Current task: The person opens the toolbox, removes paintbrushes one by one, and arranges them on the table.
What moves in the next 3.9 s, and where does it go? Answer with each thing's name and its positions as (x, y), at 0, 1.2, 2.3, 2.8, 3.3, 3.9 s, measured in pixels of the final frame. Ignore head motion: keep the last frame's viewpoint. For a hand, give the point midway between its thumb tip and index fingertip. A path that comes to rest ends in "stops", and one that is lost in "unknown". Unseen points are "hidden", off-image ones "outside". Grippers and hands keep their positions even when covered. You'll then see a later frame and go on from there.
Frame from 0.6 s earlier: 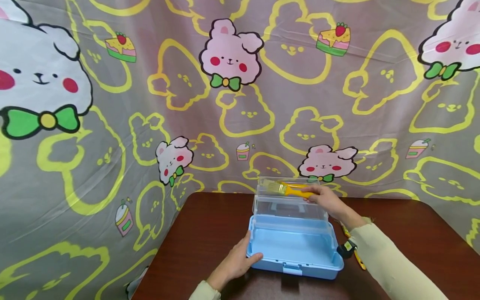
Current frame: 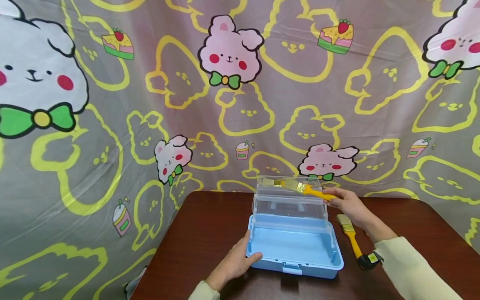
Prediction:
yellow-handled paintbrush: (306, 189) (368, 205) (399, 227) (401, 234) (399, 236) (397, 238)
right hand: (327, 197) (388, 215) (419, 240) (419, 249) (418, 253) (410, 254)

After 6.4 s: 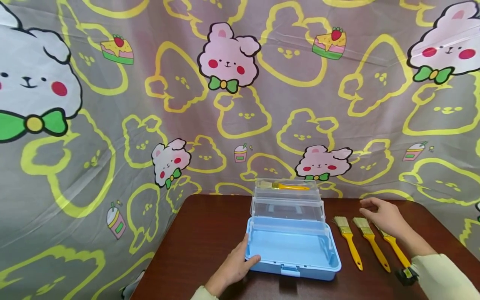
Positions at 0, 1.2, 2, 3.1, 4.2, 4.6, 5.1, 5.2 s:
right hand: (360, 208) (307, 186) (305, 185) (301, 188) (301, 185) (298, 187) (294, 188) (294, 188)

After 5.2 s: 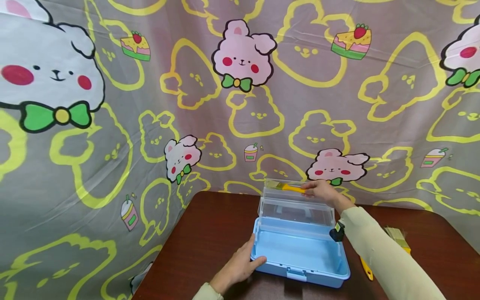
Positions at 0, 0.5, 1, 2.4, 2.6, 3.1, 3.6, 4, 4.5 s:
yellow-handled paintbrush: (289, 187) (288, 188) (289, 190) (311, 186) (319, 187) (343, 189) (371, 197) (396, 211) (413, 226)
right hand: (303, 191) (301, 191) (298, 194) (327, 197) (335, 199) (360, 203) (387, 213) (411, 226) (430, 240)

